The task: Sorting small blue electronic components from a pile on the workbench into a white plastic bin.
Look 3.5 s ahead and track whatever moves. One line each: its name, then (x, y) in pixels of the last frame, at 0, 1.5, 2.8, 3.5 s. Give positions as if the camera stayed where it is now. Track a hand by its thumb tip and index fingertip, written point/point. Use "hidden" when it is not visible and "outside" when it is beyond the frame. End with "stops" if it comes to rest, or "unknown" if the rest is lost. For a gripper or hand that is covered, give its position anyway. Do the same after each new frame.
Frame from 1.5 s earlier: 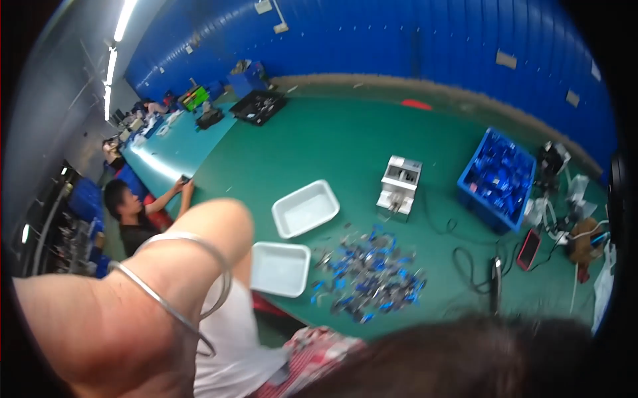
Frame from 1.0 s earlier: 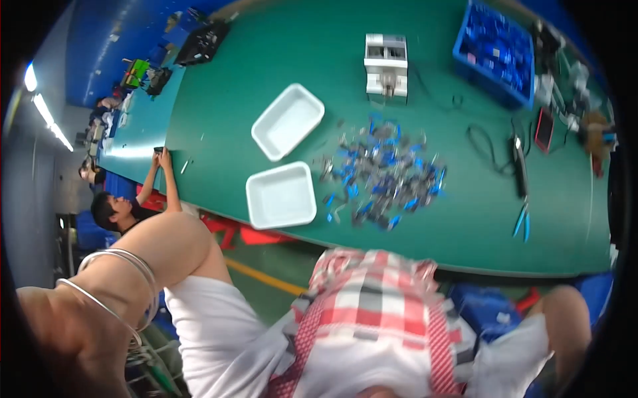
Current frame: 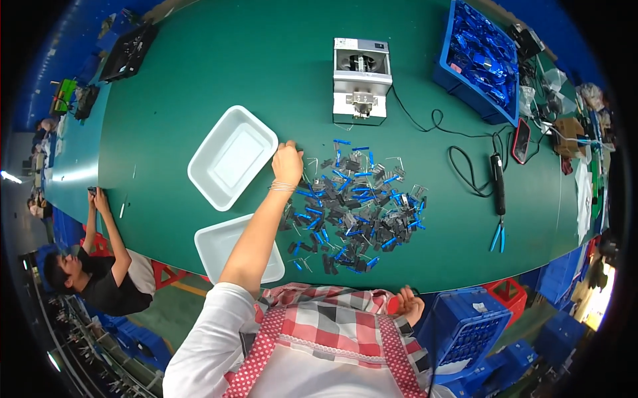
small black plastic part: hidden (314, 173) (250, 131) (250, 131)
left hand: (301, 152)/(294, 149) (266, 186)/(265, 173) (280, 205)/(278, 195) (273, 229)/(274, 225)
right hand: (414, 298)/(413, 296) (308, 185)/(306, 184) (317, 196)/(319, 192) (319, 199)/(319, 196)

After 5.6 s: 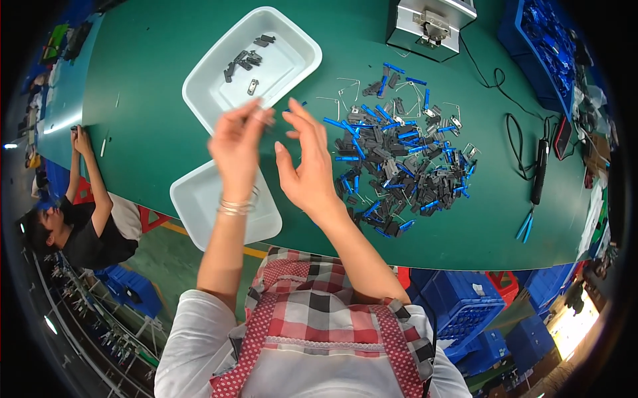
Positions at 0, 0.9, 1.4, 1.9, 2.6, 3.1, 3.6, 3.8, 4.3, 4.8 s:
left hand: (267, 118)/(262, 108) (346, 152)/(351, 139) (340, 158)/(342, 148) (267, 155)/(262, 148) (307, 196)/(309, 191) (256, 122)/(247, 108) (340, 202)/(342, 190) (341, 206)/(341, 193) (344, 170)/(341, 166) (359, 174)/(357, 169)
right hand: (289, 146)/(293, 122) (406, 170)/(411, 158) (377, 184)/(379, 173) (319, 122)/(307, 117) (331, 200)/(334, 193) (338, 194)/(340, 191) (393, 191)/(399, 183) (402, 203)/(405, 184) (387, 191)/(388, 189) (408, 188)/(409, 187)

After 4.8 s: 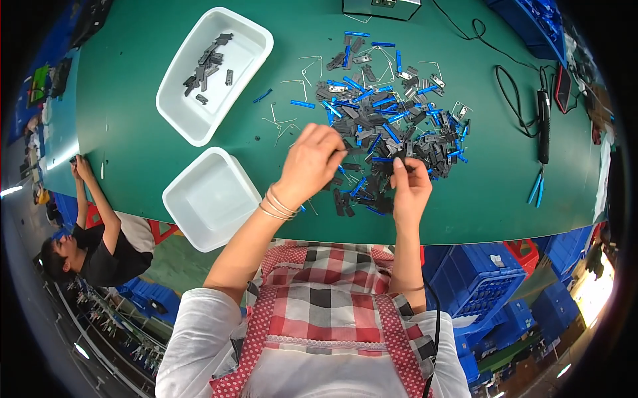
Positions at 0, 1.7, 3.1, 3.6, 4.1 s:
small black plastic part: (336, 62) (336, 62) (336, 62) (337, 66) (319, 69)
left hand: (340, 154)/(336, 148) (375, 130)/(374, 121) (193, 57)/(186, 49) (335, 76)/(335, 61) (322, 77)/(319, 66)
right hand: (396, 161)/(398, 160) (411, 150)/(401, 152) (365, 76)/(366, 59) (359, 58)/(365, 57) (371, 77)/(374, 75)

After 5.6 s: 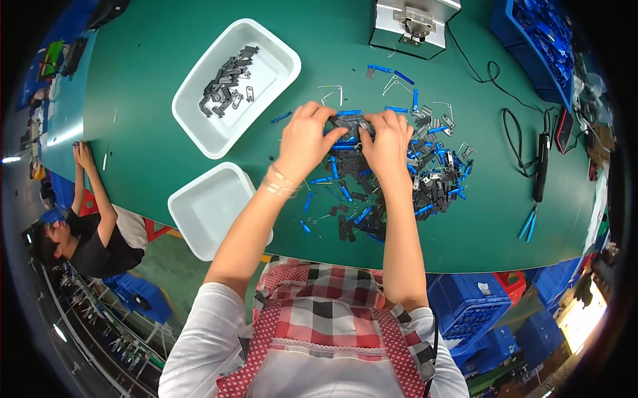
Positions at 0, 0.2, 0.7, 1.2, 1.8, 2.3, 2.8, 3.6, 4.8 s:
left hand: (337, 131)/(332, 118) (347, 132)/(340, 118) (273, 106)/(264, 95) (317, 148)/(314, 142) (328, 147)/(331, 137) (325, 148)/(324, 143) (278, 148)/(272, 141) (340, 171)/(338, 160) (328, 155)/(330, 147)
right hand: (364, 129)/(366, 118) (367, 132)/(371, 126) (362, 120)/(363, 118) (342, 107)/(350, 91) (384, 139)/(385, 136) (355, 157)/(360, 152) (320, 124)/(334, 106) (362, 162)/(366, 153) (383, 162)/(389, 163)

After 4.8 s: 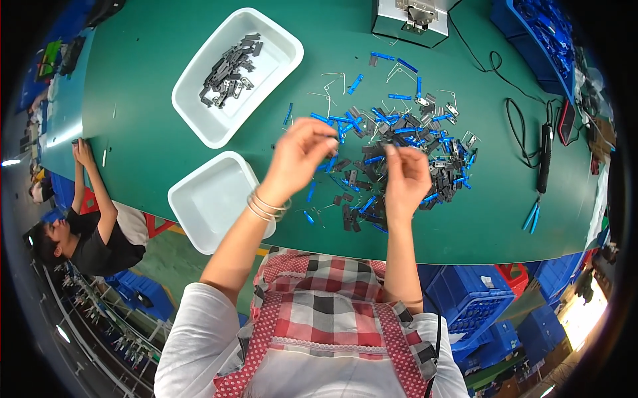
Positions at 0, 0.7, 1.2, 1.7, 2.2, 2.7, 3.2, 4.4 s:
left hand: (330, 142)/(332, 134) (315, 151)/(314, 137) (332, 157)/(331, 148) (354, 181)/(354, 175) (358, 176)/(359, 172) (340, 175)/(352, 169) (220, 90)/(210, 74) (318, 163)/(326, 160)
right hand: (387, 150)/(393, 150) (385, 160)/(389, 158) (364, 171)/(367, 168) (387, 166)/(393, 166) (376, 183)/(377, 183) (362, 191)/(370, 189) (365, 181)/(367, 173) (355, 193)/(358, 184)

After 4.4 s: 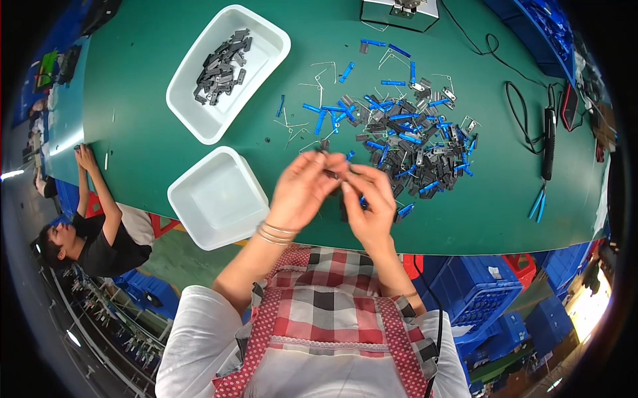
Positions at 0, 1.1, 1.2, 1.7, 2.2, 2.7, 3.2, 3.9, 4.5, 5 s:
left hand: (312, 154)/(320, 151) (263, 139)/(258, 137) (259, 138)/(254, 136) (259, 142)/(257, 138) (258, 129)/(252, 113) (368, 201)/(371, 193) (356, 176)/(357, 166) (314, 159)/(332, 168) (342, 175)/(345, 166) (375, 168)/(375, 160)
right hand: (352, 183)/(354, 174) (357, 200)/(363, 194) (358, 198)/(364, 194) (383, 167)/(383, 162) (324, 172)/(328, 162) (395, 203)/(401, 203) (397, 199)/(404, 201) (379, 194)/(389, 188) (374, 191)/(381, 189) (394, 189)/(400, 184)

